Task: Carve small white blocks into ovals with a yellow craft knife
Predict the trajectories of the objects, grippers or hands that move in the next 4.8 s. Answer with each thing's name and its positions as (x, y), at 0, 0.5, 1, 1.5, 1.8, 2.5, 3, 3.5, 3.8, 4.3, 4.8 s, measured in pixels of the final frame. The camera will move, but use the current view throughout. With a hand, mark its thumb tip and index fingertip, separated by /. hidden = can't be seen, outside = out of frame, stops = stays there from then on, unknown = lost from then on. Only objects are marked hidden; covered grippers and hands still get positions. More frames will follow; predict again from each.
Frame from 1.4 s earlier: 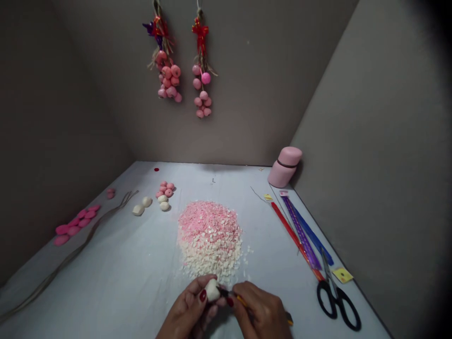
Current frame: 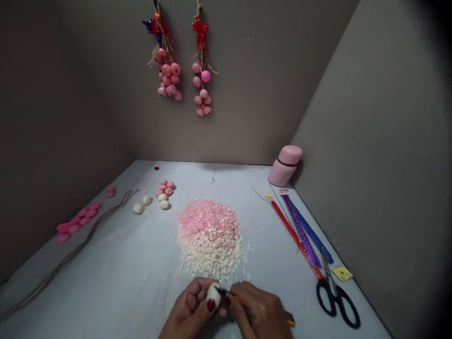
yellow craft knife: (253, 305) (251, 307) (251, 306) (257, 298) (252, 306) (258, 297) (251, 307) (260, 298) (250, 306) stops
left hand: (214, 300)/(221, 292) (214, 303)/(220, 292) (213, 302)/(216, 286) (215, 303)/(219, 292) (215, 303)/(217, 291) (213, 298)/(215, 284) (213, 299)/(217, 283) (216, 305)/(218, 288) (212, 298)/(214, 283) (213, 302)/(216, 289) (216, 302)/(217, 292)
right hand: (234, 294)/(234, 310) (233, 296)/(232, 313) (230, 301)/(233, 317) (236, 288)/(237, 304) (231, 302)/(232, 315) (237, 286)/(235, 298) (232, 299)/(232, 313) (237, 285)/(236, 298) (231, 301)/(232, 315) (231, 299)/(233, 313) (232, 297)/(233, 311)

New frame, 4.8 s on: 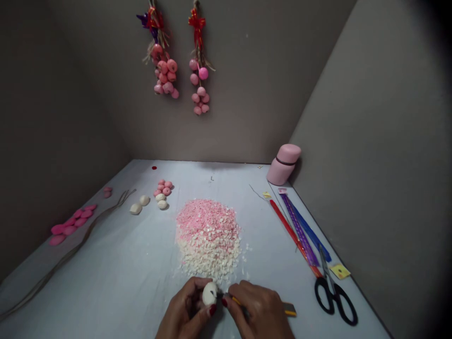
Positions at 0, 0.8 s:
left hand: (214, 303)/(216, 292) (208, 297)/(209, 276)

